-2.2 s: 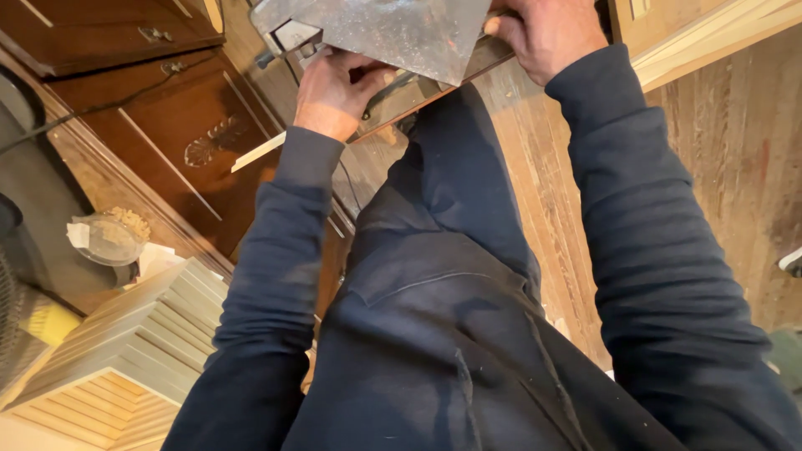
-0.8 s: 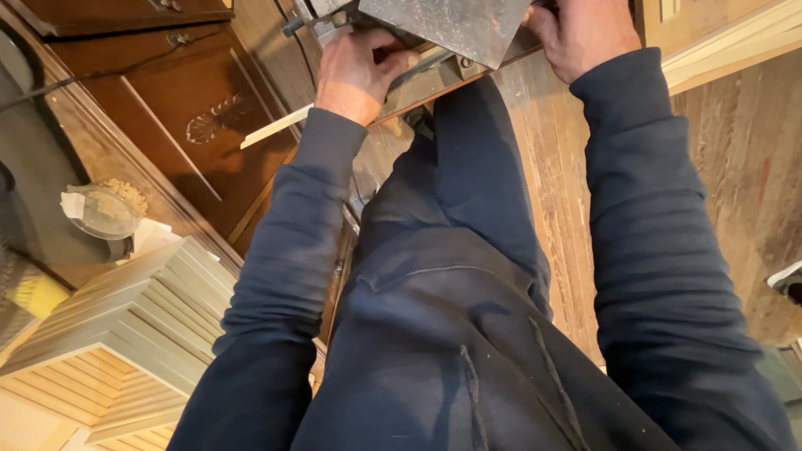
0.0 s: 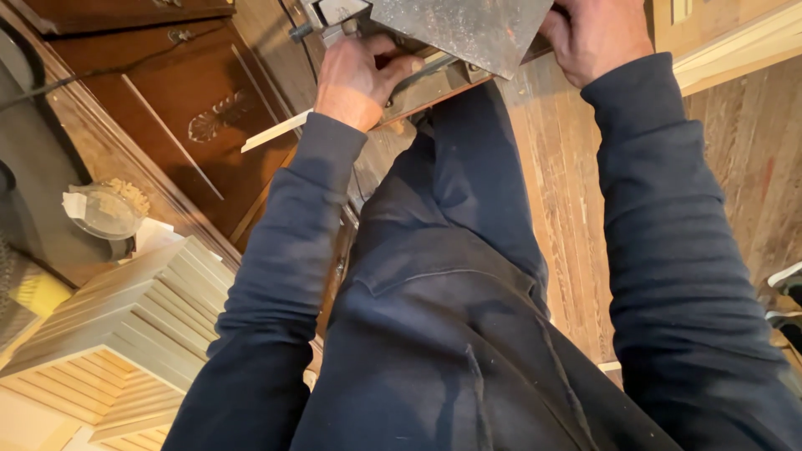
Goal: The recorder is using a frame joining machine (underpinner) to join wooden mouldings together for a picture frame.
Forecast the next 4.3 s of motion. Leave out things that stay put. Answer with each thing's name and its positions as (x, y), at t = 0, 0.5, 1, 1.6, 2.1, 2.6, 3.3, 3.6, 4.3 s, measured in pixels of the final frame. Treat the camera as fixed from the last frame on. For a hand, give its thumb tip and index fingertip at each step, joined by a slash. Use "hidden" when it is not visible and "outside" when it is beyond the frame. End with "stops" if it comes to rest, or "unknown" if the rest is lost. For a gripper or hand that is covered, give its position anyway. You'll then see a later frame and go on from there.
right hand: (550, 18)/(543, 3) (546, 19)/(540, 3) (542, 14)/(540, 6) (544, 20)/(542, 10) (538, 22)/(541, 13) stops

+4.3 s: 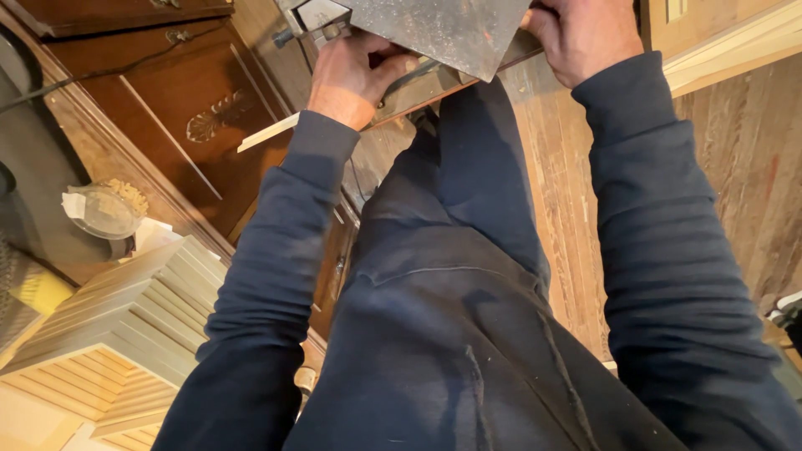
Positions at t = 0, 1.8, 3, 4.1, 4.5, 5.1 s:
short wooden offcut: hidden hidden hidden hidden outside (469, 90)
thin mitred wooden moulding: (403, 75) (421, 60) (416, 74) (416, 73) (397, 78) (402, 83)
left hand: (410, 62)/(400, 52) (421, 52)/(396, 47) (409, 70)/(393, 61) (405, 77)/(387, 70) (396, 78)/(386, 66) (398, 83)/(382, 72)

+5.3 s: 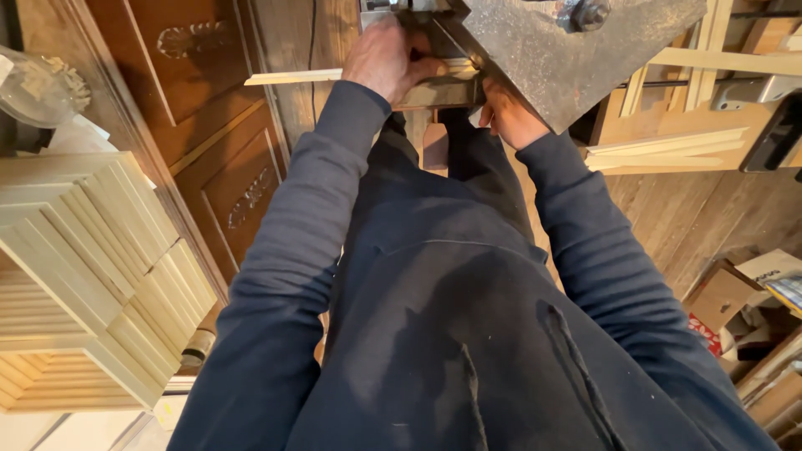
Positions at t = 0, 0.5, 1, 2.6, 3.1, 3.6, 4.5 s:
long pale wooden strip: (733, 60) (733, 60) (733, 60) hidden hidden hidden (688, 157)
thin mitred wooden moulding: (445, 66) (446, 67) (444, 66) (447, 64) (446, 71) (431, 77) (404, 81)
left hand: (442, 66)/(430, 47) (441, 67)/(426, 48) (438, 67)/(423, 46) (444, 64)/(422, 51) (443, 71)/(419, 59) (435, 66)/(423, 53) (421, 68)/(409, 28)

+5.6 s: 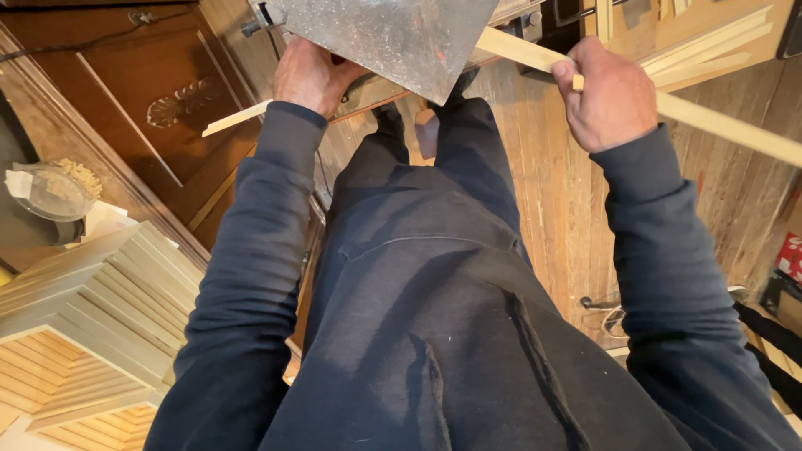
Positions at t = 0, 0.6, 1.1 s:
long pale wooden strip: (659, 104) (606, 142) (555, 123)
right hand: (559, 65)/(576, 70) (547, 82)/(554, 94) (547, 85)/(537, 111)

